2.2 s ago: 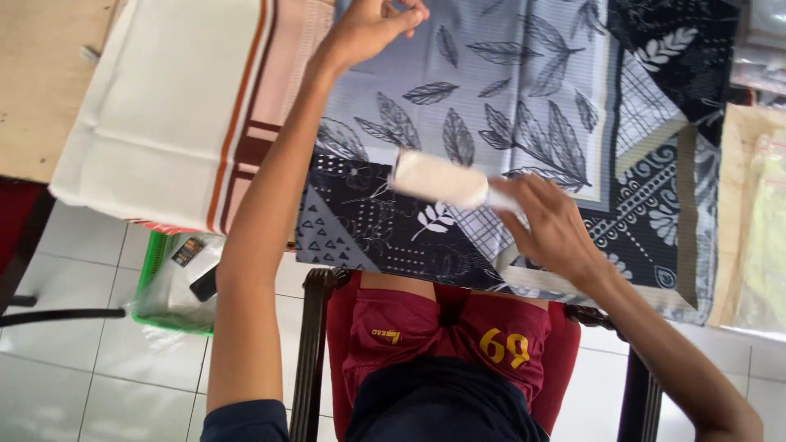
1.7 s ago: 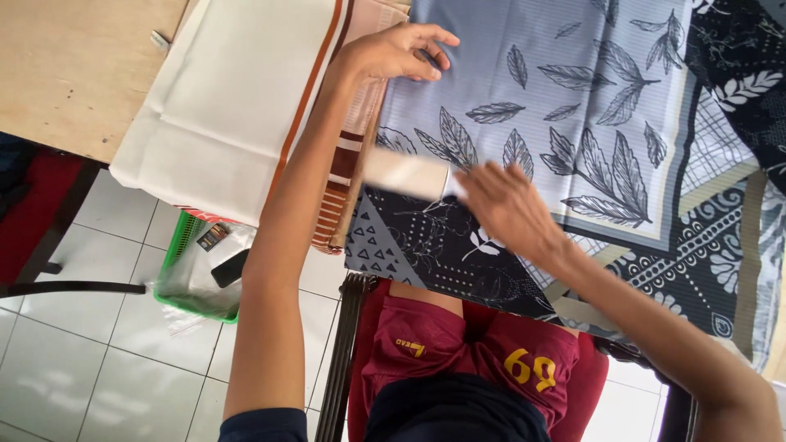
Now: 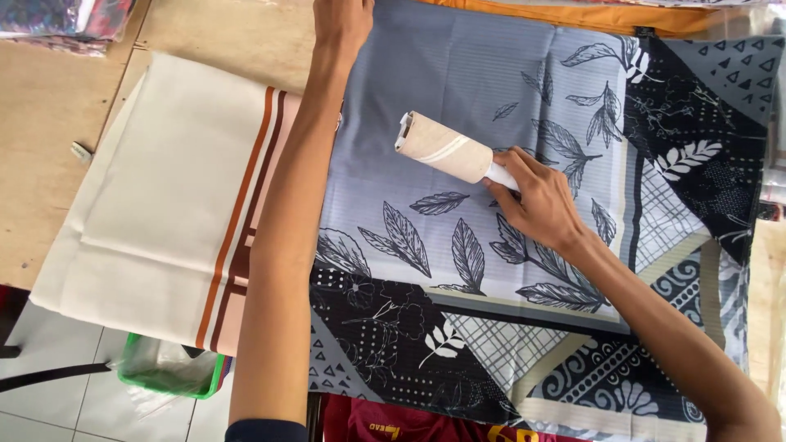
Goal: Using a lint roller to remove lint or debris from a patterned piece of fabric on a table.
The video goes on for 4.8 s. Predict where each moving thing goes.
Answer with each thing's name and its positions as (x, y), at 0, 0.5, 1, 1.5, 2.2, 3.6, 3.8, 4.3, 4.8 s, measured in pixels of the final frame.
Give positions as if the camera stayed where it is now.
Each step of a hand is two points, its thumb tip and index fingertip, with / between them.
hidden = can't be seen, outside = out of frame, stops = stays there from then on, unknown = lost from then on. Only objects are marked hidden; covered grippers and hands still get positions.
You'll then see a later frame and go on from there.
lint roller with white handle: (456, 153) (441, 173) (427, 184) (372, 217) (365, 203) (366, 397) (454, 321) (502, 218) (465, 326)
right hand: (490, 177)/(491, 169) (481, 191)/(477, 181) (467, 208)/(464, 190) (419, 236)/(413, 224) (407, 225)/(407, 214) (419, 408)/(413, 384) (495, 376)/(506, 358) (534, 247)/(540, 234) (520, 349)/(508, 331)

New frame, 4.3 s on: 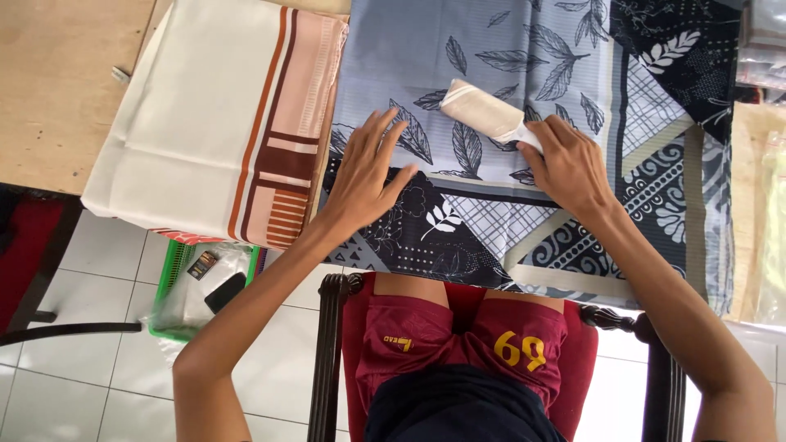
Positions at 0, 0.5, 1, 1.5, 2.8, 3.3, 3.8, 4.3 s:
lint roller with white handle: (493, 117) (462, 220) (496, 180) (471, 289) (456, 100) (442, 164) (437, 250) (444, 146)
left hand: (416, 162)/(411, 118) (468, 96)/(479, 59) (471, 102)/(478, 58) (470, 100)/(476, 55) (401, 74)/(412, 46) (430, 63)/(447, 40) (428, 62)/(439, 37) (419, 122)/(416, 88)
right hand: (522, 141)/(527, 129) (512, 240)/(500, 219) (533, 205)/(535, 188) (520, 299)/(509, 276) (493, 120)/(493, 103) (487, 181)/(476, 164) (485, 272)/(487, 261) (449, 204)/(444, 204)

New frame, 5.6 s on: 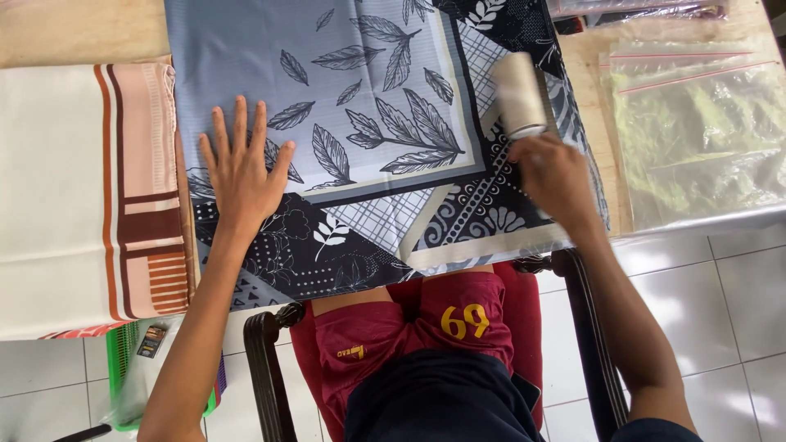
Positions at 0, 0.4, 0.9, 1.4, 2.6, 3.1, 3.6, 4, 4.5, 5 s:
lint roller with white handle: (522, 106) (564, 111) (578, 135) (528, 174) (584, 221) (624, 230) (422, 143) (337, 141) (375, 313) (383, 103)
left hand: (291, 144)/(262, 104) (292, 144)/(263, 104) (301, 151)/(279, 109) (314, 158)/(293, 114) (411, 226)/(407, 178) (414, 227)/(405, 176) (282, 105)/(283, 68) (313, 80)/(312, 43) (317, 84)/(312, 43) (371, 55)/(386, 45)
right hand: (523, 156)/(512, 160) (560, 166)/(546, 170) (574, 180)/(568, 183) (543, 222)/(527, 228) (569, 274)/(553, 272) (609, 277)/(595, 277) (457, 175)/(460, 142) (378, 151)/(374, 137) (423, 281)/(399, 280) (419, 111)/(417, 96)

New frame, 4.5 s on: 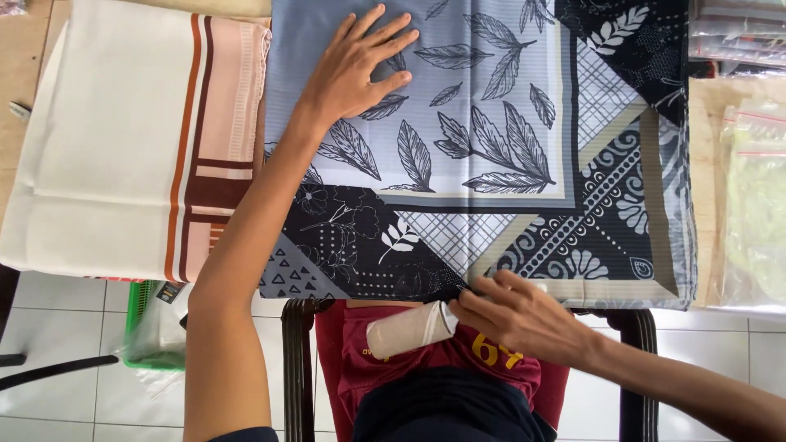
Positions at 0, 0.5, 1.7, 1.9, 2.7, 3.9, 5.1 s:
lint roller with white handle: (421, 327) (476, 108) (324, 129) (316, 167) (314, 146) (305, 282) (351, 248)
left hand: (411, 74)/(416, 29) (480, 56)/(496, 46) (317, 51)/(323, 33) (325, 68)/(328, 33) (328, 62)/(334, 28) (329, 69)/(336, 28) (319, 90)/(312, 48)
right hand: (476, 305)/(454, 299) (513, 125)/(516, 109) (372, 142)/(376, 129) (364, 178)/(362, 166) (354, 157)/(353, 148) (372, 266)/(346, 263) (381, 316)/(373, 303)

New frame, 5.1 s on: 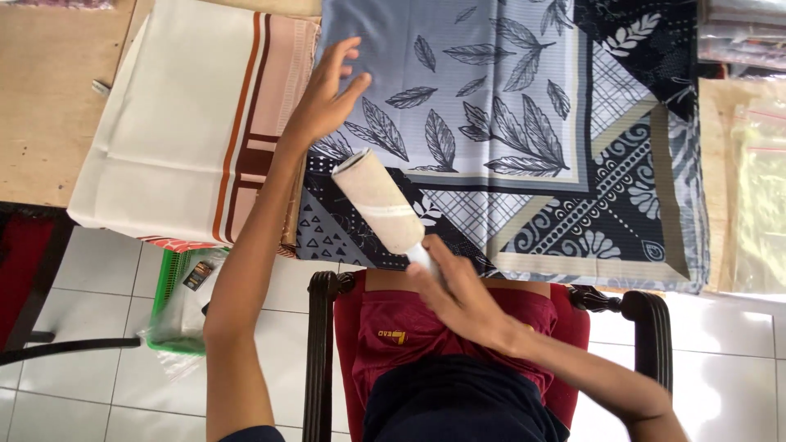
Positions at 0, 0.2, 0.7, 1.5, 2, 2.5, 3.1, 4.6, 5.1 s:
lint roller with white handle: (387, 214) (384, 232) (421, 238) (509, 249) (604, 261) (708, 281) (715, 279) (605, 192) (588, 158)
left hand: (366, 80)/(361, 45) (346, 150)/(355, 130) (386, 208)/(381, 171) (397, 210)/(386, 171) (397, 213)/(385, 173) (395, 213)/(383, 173) (396, 212)/(383, 173) (487, 147)/(484, 99) (485, 127)/(482, 90)
right hand: (410, 275)/(403, 266) (384, 292)/(375, 281) (421, 284)/(413, 296) (520, 297)/(499, 305) (597, 306)/(571, 316) (685, 323)/(662, 334) (697, 320)/(674, 336) (600, 246)/(607, 236) (582, 216)/(589, 203)

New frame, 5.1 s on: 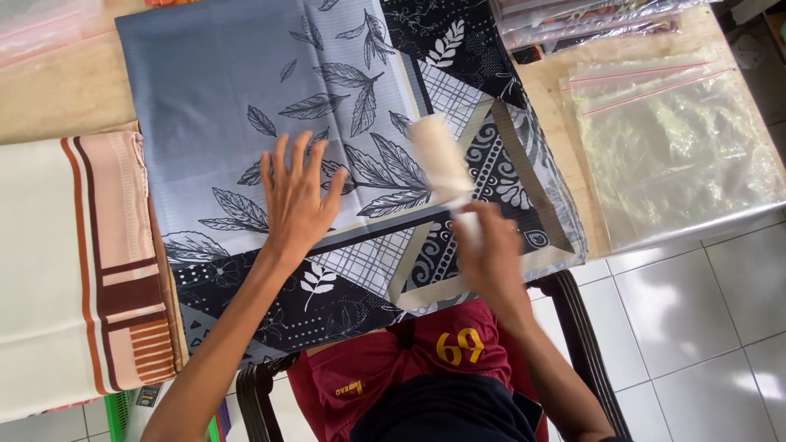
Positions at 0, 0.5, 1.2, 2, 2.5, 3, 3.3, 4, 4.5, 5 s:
lint roller with white handle: (446, 171) (510, 128) (502, 128) (335, 152) (362, 290) (371, 215) (370, 270) (309, 166) (327, 318) (261, 196)
left hand: (344, 172)/(329, 137) (340, 162)/(327, 121) (341, 161)/(327, 120) (297, 81)/(334, 83) (341, 137)/(358, 107) (341, 141)/(356, 106) (341, 143)/(356, 105) (269, 114)/(257, 74) (271, 120)/(251, 79) (227, 133)/(212, 96)
right hand: (462, 225)/(462, 212) (507, 178)/(511, 169) (499, 178)/(504, 168) (379, 162)/(373, 144) (415, 271)/(383, 266) (418, 228)/(405, 207) (426, 276)/(397, 261) (357, 178)/(348, 161) (379, 289)/(348, 293) (310, 204)/(301, 187)

